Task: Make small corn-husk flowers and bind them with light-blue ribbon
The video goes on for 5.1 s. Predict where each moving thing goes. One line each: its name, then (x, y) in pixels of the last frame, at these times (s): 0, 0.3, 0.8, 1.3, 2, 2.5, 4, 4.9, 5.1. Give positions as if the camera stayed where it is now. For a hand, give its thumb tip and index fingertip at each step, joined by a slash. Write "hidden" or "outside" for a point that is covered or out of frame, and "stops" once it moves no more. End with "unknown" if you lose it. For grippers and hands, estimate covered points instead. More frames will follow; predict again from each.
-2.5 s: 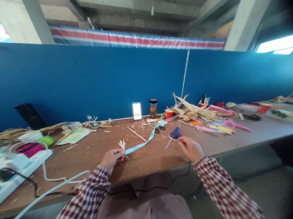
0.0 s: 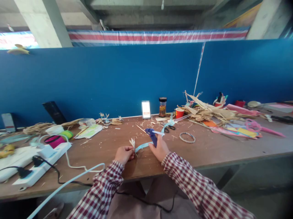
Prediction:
small corn-husk flower: (133, 145) (132, 144) (132, 143) (131, 145) (135, 136) (136, 136) stops
blue hot glue gun: (152, 136) (145, 132) (145, 131) (143, 130) (146, 122) stops
left hand: (136, 149)/(135, 150) (135, 149)/(134, 150) (131, 149)/(131, 150) (131, 149)/(132, 148) (135, 141)/(137, 142) (135, 140)/(137, 142) stops
right hand: (151, 143)/(154, 132) (140, 143)/(148, 126) (140, 146)/(148, 127) (142, 146)/(148, 127) (147, 138)/(152, 123) (146, 137)/(151, 121) stops

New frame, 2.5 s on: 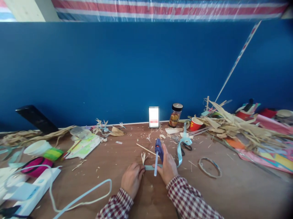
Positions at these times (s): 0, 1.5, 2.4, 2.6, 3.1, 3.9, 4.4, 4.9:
light-blue ribbon: (180, 157) (179, 156) (179, 155) (179, 155) (179, 150) (179, 149) (179, 155) (180, 154)
blue hot glue gun: (159, 150) (158, 149) (157, 149) (158, 149) (168, 159) (170, 157) (159, 149) (161, 148)
right hand: (156, 163)/(164, 144) (155, 163)/(163, 143) (155, 163)/(162, 144) (156, 162)/(162, 144) (171, 162)/(171, 171) (170, 167)/(173, 152) (158, 163)/(164, 143) (159, 163)/(167, 142)

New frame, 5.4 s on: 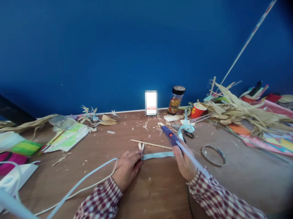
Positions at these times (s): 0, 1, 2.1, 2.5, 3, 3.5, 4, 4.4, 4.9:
blue hot glue gun: (173, 138) (159, 156) (159, 158) (158, 157) (158, 155) (157, 155) (157, 155) (157, 156) (158, 154)
left hand: (141, 161)/(145, 157) (139, 161)/(142, 146) stops
right hand: (174, 146)/(171, 138) (165, 159)/(167, 169) (165, 162)/(165, 171) (164, 161)/(166, 170) (164, 159)/(167, 168) (163, 158)/(164, 167) (163, 158)/(163, 166) (164, 160)/(165, 168) (164, 157)/(165, 166)

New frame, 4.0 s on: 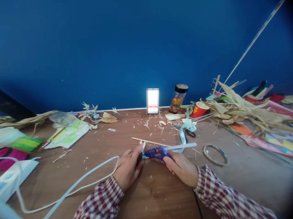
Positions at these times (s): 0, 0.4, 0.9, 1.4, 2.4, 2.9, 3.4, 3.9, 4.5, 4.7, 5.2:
blue hot glue gun: (159, 153) (159, 155) (161, 153) (159, 152) (160, 154) (161, 156) (177, 151) (222, 149) (223, 153) stops
right hand: (165, 157)/(165, 165) (166, 159)/(167, 167) (167, 156)/(167, 165) (166, 156)/(163, 159) (168, 158)/(166, 163) (168, 160)/(166, 166) (182, 158)/(177, 150) (230, 160)/(227, 147) (180, 155)/(174, 153) (149, 145)/(144, 145) (145, 144)/(145, 144)

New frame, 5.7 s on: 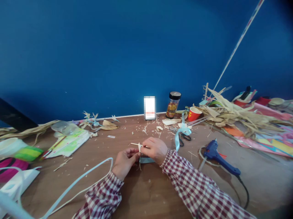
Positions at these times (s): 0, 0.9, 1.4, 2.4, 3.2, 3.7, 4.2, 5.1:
left hand: (142, 153)/(140, 152) (140, 154)/(139, 155) (142, 157)/(141, 157) (144, 156)/(141, 156) (145, 155)/(142, 155) (145, 153)/(142, 153) (146, 152)/(140, 147) (146, 150)/(139, 143)
right hand: (143, 150)/(142, 150) (145, 156)/(144, 159) (147, 160)/(145, 161) (148, 160)/(146, 161) (148, 160)/(146, 160) (149, 158)/(147, 159) stops

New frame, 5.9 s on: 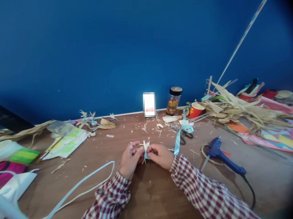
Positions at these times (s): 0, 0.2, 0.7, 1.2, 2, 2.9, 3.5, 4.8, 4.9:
left hand: (143, 147)/(140, 143) (144, 150)/(143, 147) (148, 154)/(147, 156) (149, 155)/(149, 157) (146, 158)/(145, 147) (144, 157)/(146, 155) (149, 160)/(147, 153) (147, 155)/(150, 153) (146, 154)/(149, 152)
right hand: (149, 154)/(148, 155) (149, 151)/(148, 151) (149, 148)/(148, 151) (149, 147)/(149, 150) (146, 151)/(147, 153) (145, 155)/(146, 156) stops

